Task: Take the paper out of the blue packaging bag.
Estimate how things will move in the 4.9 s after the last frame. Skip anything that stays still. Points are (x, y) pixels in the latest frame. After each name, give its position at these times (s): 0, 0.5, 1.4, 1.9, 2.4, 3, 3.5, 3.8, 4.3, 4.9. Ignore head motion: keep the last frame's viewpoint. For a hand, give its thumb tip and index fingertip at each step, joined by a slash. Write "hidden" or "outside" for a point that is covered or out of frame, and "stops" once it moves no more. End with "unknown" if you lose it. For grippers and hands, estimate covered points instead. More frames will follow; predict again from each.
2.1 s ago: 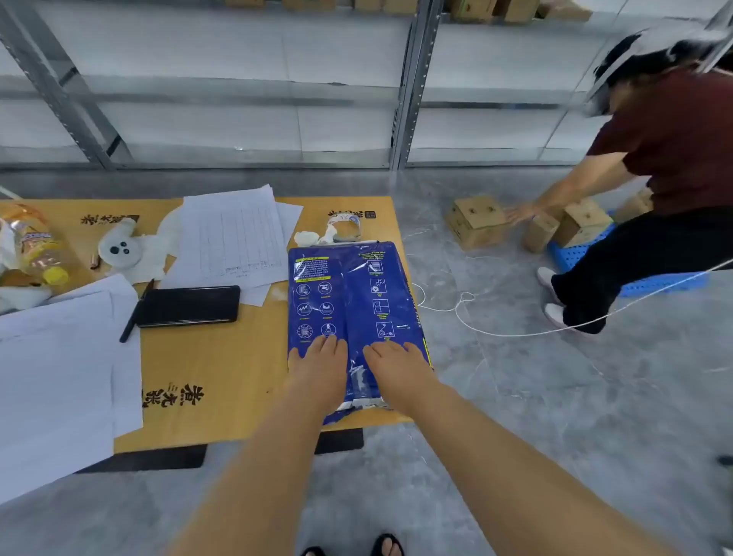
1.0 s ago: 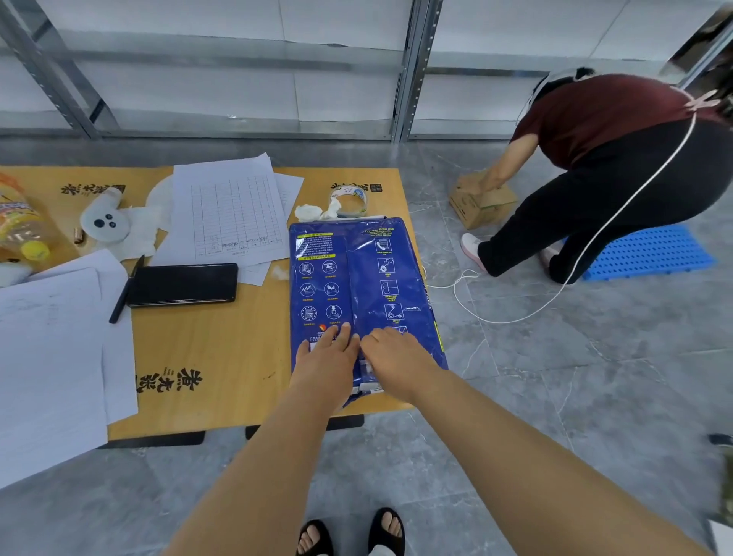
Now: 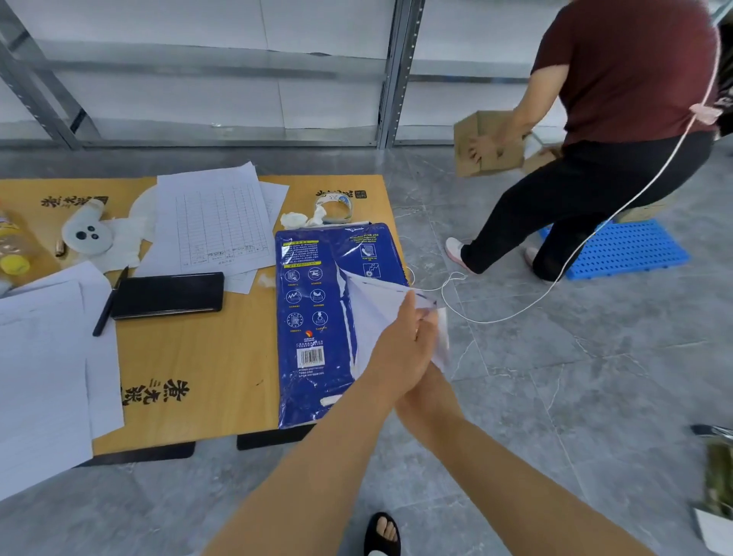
blue paper packaging bag: (341, 316) (346, 311) (345, 306) (346, 304) (348, 304) (352, 304) (357, 331) stops
stack of blank white paper: (369, 332) (369, 332) (369, 332) (369, 332) (369, 332) (359, 331) (368, 335) (389, 349) (490, 471) hidden
left hand: (428, 315)/(414, 289) (373, 370)/(344, 360) (272, 381)/(283, 353) (281, 384)/(286, 350) (281, 384)/(287, 348) (284, 386)/(286, 351) (285, 363)/(277, 386) (303, 387)/(293, 382) (306, 361)/(303, 365) (248, 233)/(244, 221)
right hand: (391, 375)/(390, 354) (425, 370)/(412, 342) (440, 353)/(430, 357) (431, 342)/(423, 342) (418, 346)/(422, 345) (416, 345)/(423, 347) (414, 355)/(414, 348) (433, 359)/(430, 351) (483, 328)/(474, 333) (517, 202)/(511, 219)

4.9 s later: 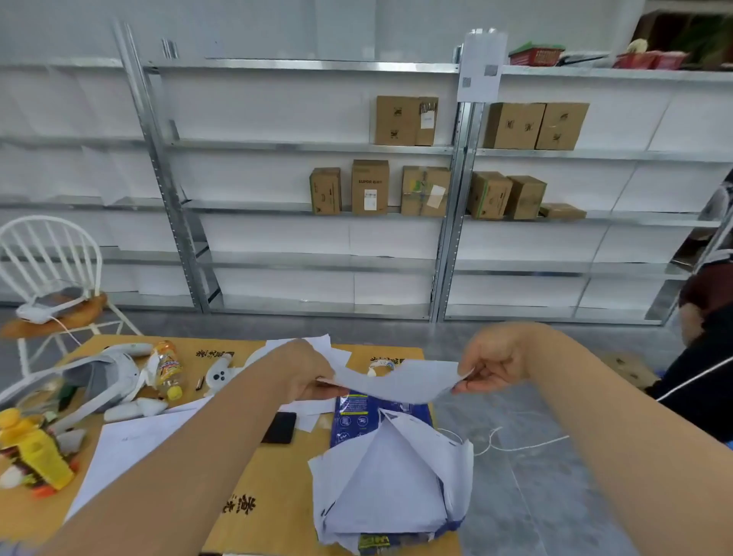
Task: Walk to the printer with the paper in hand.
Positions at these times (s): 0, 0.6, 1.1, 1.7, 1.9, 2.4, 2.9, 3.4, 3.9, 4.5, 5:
stack of blank white paper: (395, 382) (325, 309) (247, 309) outside outside outside hidden hidden hidden hidden hidden
left hand: (331, 381)/(331, 375) (265, 344)/(273, 342) (178, 361)/(182, 353) outside outside unknown
right hand: (465, 376)/(458, 384) (398, 352)/(382, 346) (328, 343)/(313, 336) (123, 391)/(98, 398) outside outside outside outside unknown

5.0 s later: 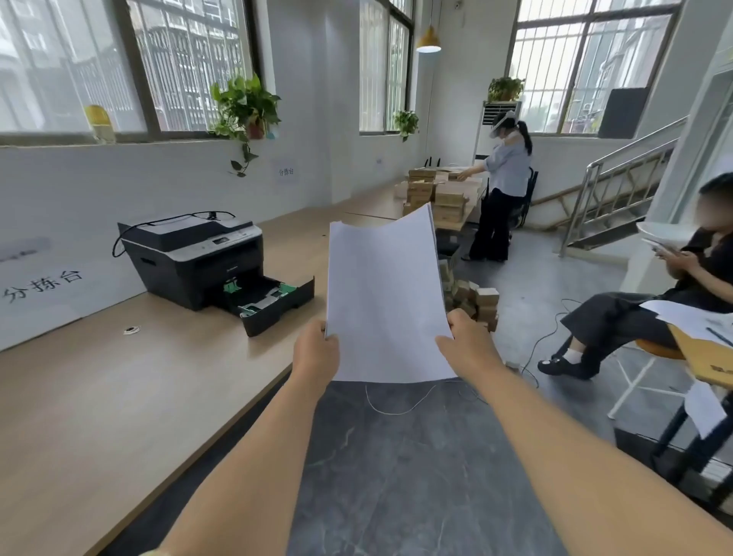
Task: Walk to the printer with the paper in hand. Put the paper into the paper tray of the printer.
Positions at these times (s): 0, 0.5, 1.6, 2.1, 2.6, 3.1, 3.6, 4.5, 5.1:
stack of blank white paper: (385, 300) (397, 261) (314, 221) (300, 220) (279, 232) (274, 255) (278, 261) (284, 281) (277, 281)
left hand: (327, 336)/(335, 331) (355, 291)/(356, 288) (290, 242)/(291, 241) (285, 240)/(284, 238) (270, 255)/(270, 252) (268, 273)/(265, 271) (272, 283)/(274, 281) (279, 305)/(276, 298) (277, 307)/(274, 301)
right hand: (443, 337)/(444, 333) (443, 281)/(441, 279) (348, 232)/(344, 231) (332, 224)/(326, 223) (311, 235)/(308, 234) (307, 260)/(305, 257) (303, 270)/(300, 267) (311, 285)/(304, 284) (308, 289)/(302, 287)

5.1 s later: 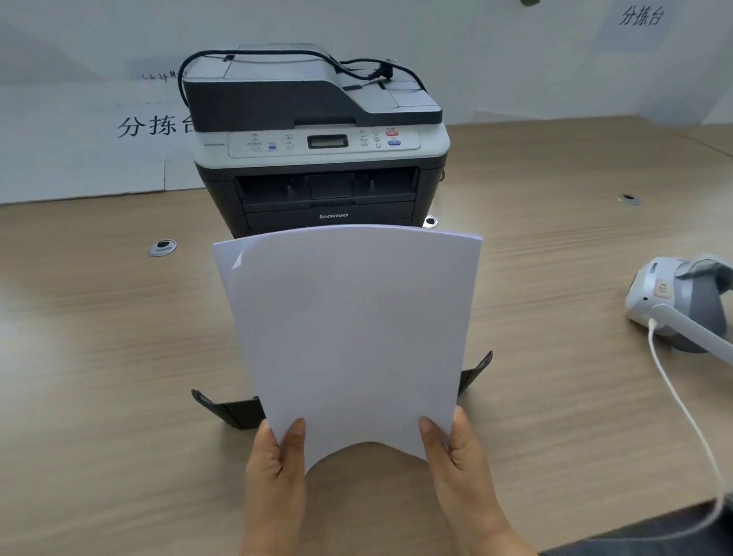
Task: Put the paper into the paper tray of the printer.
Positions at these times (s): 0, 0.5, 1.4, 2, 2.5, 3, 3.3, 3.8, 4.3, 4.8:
stack of blank white paper: (353, 338) (331, 286) (343, 302) (339, 284) (339, 285) (335, 284) (337, 287) stops
left hand: (297, 419)/(298, 397) (285, 368)/(289, 358) (288, 338)/(303, 338) (292, 322)/(307, 314) (292, 336)/(293, 324) (300, 345)/(299, 342) (296, 367)/(303, 361) (291, 346)/(287, 335) (293, 342)/(285, 323) (289, 344)/(288, 325)
right hand: (423, 420)/(414, 396) (426, 352)/(420, 345) (431, 332)/(407, 321) (424, 314)/(402, 301) (421, 319)/(411, 312) (427, 321)/(416, 318) (429, 330)/(417, 328) (430, 321)/(422, 313) (423, 323)/(420, 321) (424, 326)/(418, 324)

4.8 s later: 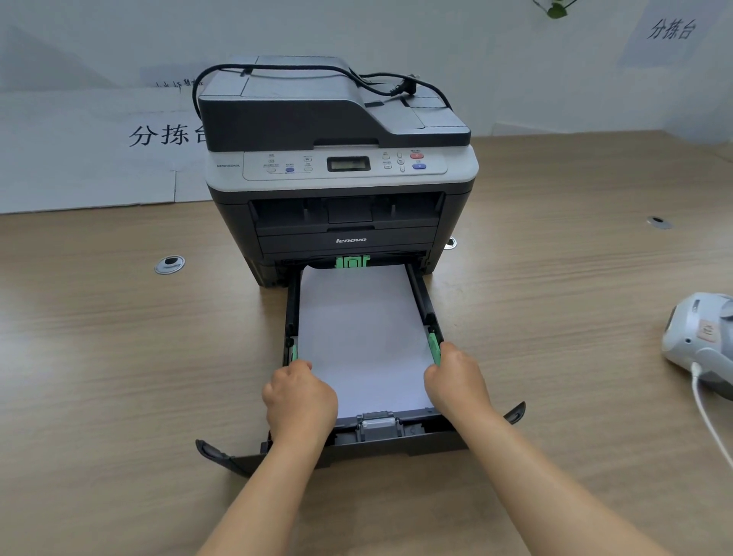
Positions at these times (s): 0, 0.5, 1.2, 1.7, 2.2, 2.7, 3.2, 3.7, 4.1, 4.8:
black printer paper tray: (363, 366) (363, 366) (367, 370) (364, 350) (355, 317) (352, 293) (354, 271) (355, 269) (354, 268) (353, 262)
left hand: (301, 384)/(300, 360) (302, 388)/(306, 366) (321, 439)/(320, 455) (299, 432)/(300, 442) (304, 363)/(303, 369) (304, 317)/(304, 324) (304, 287)/(306, 288) (312, 279)/(309, 287) (305, 276)/(305, 276) (301, 290)/(307, 274)
right hand: (447, 366)/(439, 362) (444, 367)/(432, 361) (429, 426)/(447, 438) (429, 406)/(439, 411) (413, 343)/(422, 349) (405, 303)/(413, 309) (398, 269)/(404, 273) (393, 262)/(402, 268) (400, 265)/(401, 267) (394, 270)/(400, 265)

